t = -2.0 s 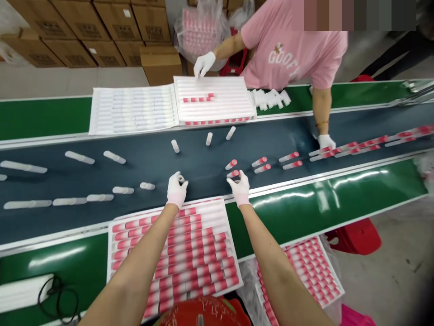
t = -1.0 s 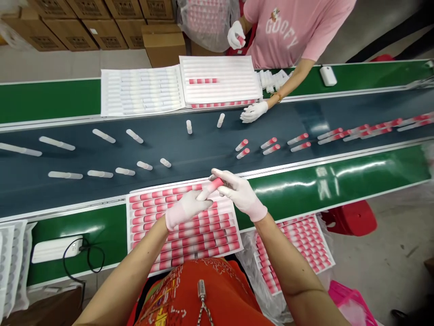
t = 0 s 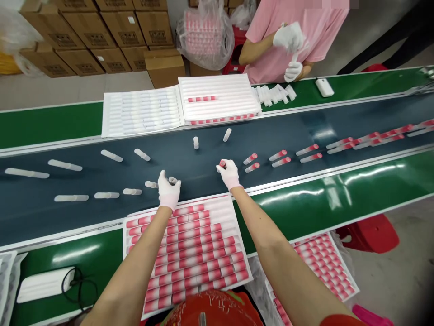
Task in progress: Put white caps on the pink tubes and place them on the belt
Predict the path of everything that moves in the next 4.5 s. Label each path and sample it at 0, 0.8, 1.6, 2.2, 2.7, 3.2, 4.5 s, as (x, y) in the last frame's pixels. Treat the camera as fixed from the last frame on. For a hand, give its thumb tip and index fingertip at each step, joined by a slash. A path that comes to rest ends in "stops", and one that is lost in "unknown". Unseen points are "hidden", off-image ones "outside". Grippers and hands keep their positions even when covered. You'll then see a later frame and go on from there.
white cap: (219, 168) (238, 174) stops
pink tube: (222, 164) (243, 171) stops
white cap: (173, 180) (193, 222) (198, 242) (232, 172) (251, 169) stops
pink tube: hidden (205, 235) (198, 265) (236, 169) (258, 166) stops
white cap: (151, 185) (151, 185) (151, 185) (166, 181) (173, 201) (190, 226) (220, 170)
pink tube: hidden hidden hidden hidden (204, 223) (202, 217) (223, 167)
white cap: (132, 191) (132, 191) (132, 191) (132, 191) (132, 191) (132, 191) (182, 211)
left hand: (177, 183)/(162, 172) (202, 218)/(202, 213) (207, 218)/(207, 226) (174, 181)/(165, 172) (181, 203)/(181, 197) (198, 216)/(193, 220) (193, 210)/(191, 209)
right hand: (218, 165)/(218, 162) (218, 211)/(214, 200) (205, 220)/(207, 213) (234, 173)/(240, 168) (204, 221)/(202, 216) (206, 216)/(198, 200) (205, 201)/(202, 192)

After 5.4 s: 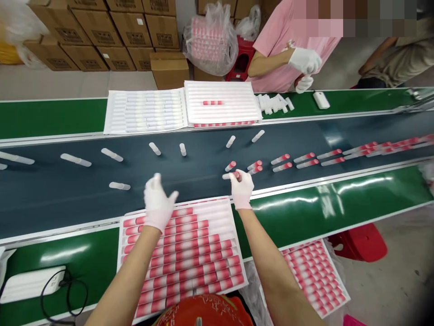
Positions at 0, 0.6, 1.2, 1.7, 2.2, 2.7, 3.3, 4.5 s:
white cap: (153, 192) (159, 190) (192, 218) (192, 215) (212, 171) (217, 174) (217, 174) hidden
pink tube: hidden (204, 226) (205, 210) (202, 208) (215, 167) (220, 170) (220, 170) hidden
white cap: (120, 186) (120, 186) (120, 186) (120, 186) (120, 186) (167, 185) (170, 229) hidden
pink tube: hidden hidden hidden hidden hidden (199, 216) (197, 203) hidden
left hand: (177, 194)/(164, 177) (164, 191)/(164, 189) (196, 217)/(191, 220) (199, 211)/(195, 220) (147, 188)/(115, 179) (168, 186)/(168, 182) (190, 222)/(190, 220) (167, 299)/(168, 275)
right hand: (228, 177)/(229, 175) (200, 232)/(198, 222) (206, 205)/(203, 190) (199, 212)/(199, 203) (215, 170)/(215, 165) (194, 225)/(192, 221) (201, 205)/(192, 190) unknown

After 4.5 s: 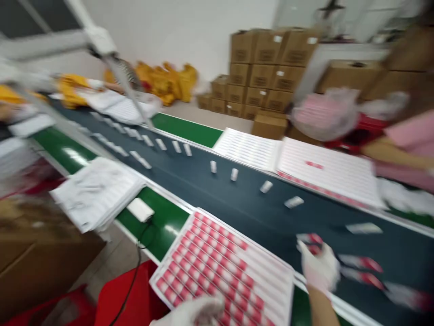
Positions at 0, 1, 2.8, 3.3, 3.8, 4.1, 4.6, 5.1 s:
white cap: hidden hidden (198, 213) (216, 234) (239, 262) (259, 286) (289, 305) (327, 250)
pink tube: hidden hidden hidden hidden hidden (288, 306) outside (344, 254)
white cap: hidden hidden hidden (216, 251) (216, 251) (216, 251) (216, 251) (222, 245)
left hand: (205, 303)/(208, 282) (82, 197)/(56, 200) (200, 225)/(200, 216) unknown

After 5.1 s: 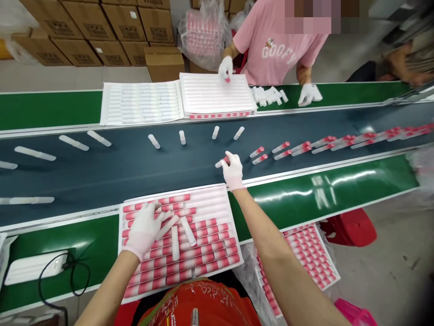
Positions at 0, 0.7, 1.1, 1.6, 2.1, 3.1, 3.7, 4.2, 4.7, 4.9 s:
white cap: (220, 164) (240, 164) stops
pink tube: (227, 159) (245, 159) stops
white cap: (157, 218) (158, 211) (159, 201) (169, 205) (217, 167) (243, 168) stops
pink tube: hidden (178, 198) (164, 198) (138, 207) (221, 163) (249, 164) stops
white cap: (167, 227) (167, 227) (167, 227) (167, 227) (167, 227) (174, 213) (178, 215) (176, 219) (215, 174) (222, 167)
pink tube: hidden hidden hidden hidden hidden (185, 214) (158, 230) (151, 231) (220, 168) (225, 163)
white cap: (175, 243) (175, 243) (175, 243) (175, 243) (175, 243) (175, 243) (175, 243) (175, 243) (171, 237) (171, 234)
left hand: (168, 210)/(165, 208) (162, 214)/(164, 214) (172, 204)/(177, 203) (188, 203)/(191, 201) (156, 200)/(159, 193) (175, 215)/(177, 209) (187, 213)/(191, 215) (189, 197)/(193, 216) (176, 238)/(169, 239) (174, 236)/(170, 240)
right hand: (222, 162)/(221, 154) (192, 200)/(187, 193) (191, 197)/(188, 188) (190, 193)/(191, 189) (222, 163)/(225, 161) (196, 209)/(191, 204) (199, 198)/(194, 190) (193, 211)/(188, 198) unknown

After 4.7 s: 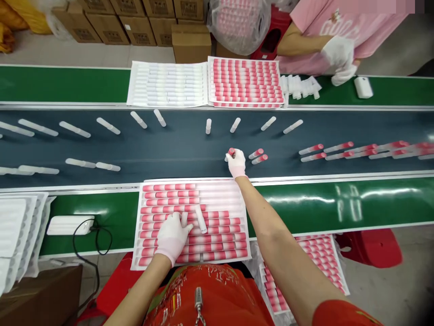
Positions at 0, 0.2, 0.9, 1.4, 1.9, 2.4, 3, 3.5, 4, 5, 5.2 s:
white cap: (184, 220) (184, 218) (216, 213) (225, 199) (245, 165) (258, 170) stops
pink tube: hidden hidden hidden (250, 205) (252, 162) (266, 167) stops
white cap: (201, 219) (201, 219) (201, 219) (203, 220) (206, 222) (200, 200) (198, 218) (227, 165) (251, 159) stops
pink tube: hidden hidden hidden hidden hidden (238, 231) (241, 255) (241, 168) (249, 157) stops
white cap: (108, 167) (108, 167) (108, 167) (108, 167) (108, 167) (108, 167) (108, 167) (108, 167) (143, 161) (204, 200) (205, 199)
left hand: (189, 222)/(182, 222) (186, 220)/(183, 223) (212, 212)/(215, 203) (214, 200)/(213, 186) (204, 221)/(205, 224) (202, 208)/(196, 190) (207, 208)/(197, 198) (164, 179)/(144, 169) (149, 161)/(146, 159) (212, 207)/(201, 209) (211, 207)/(209, 209)

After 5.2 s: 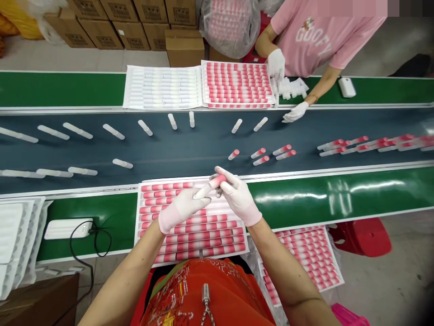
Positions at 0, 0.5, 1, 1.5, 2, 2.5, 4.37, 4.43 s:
white cap: (203, 191) (205, 193) (213, 193) (234, 172) (248, 156) stops
pink tube: (218, 181) (213, 187) (222, 189) (248, 169) (255, 152) stops
white cap: (123, 163) (123, 163) (123, 163) (123, 163) (143, 160) hidden (194, 177) (205, 167)
pink tube: hidden hidden hidden hidden hidden (222, 218) (199, 176) (212, 162)
right hand: (222, 182)/(216, 168) (204, 197)/(204, 187) (203, 199)/(199, 193) (234, 172)/(234, 167) (244, 172)/(249, 166) (221, 215)/(220, 214) (196, 178)/(195, 173) (207, 164)/(207, 159)

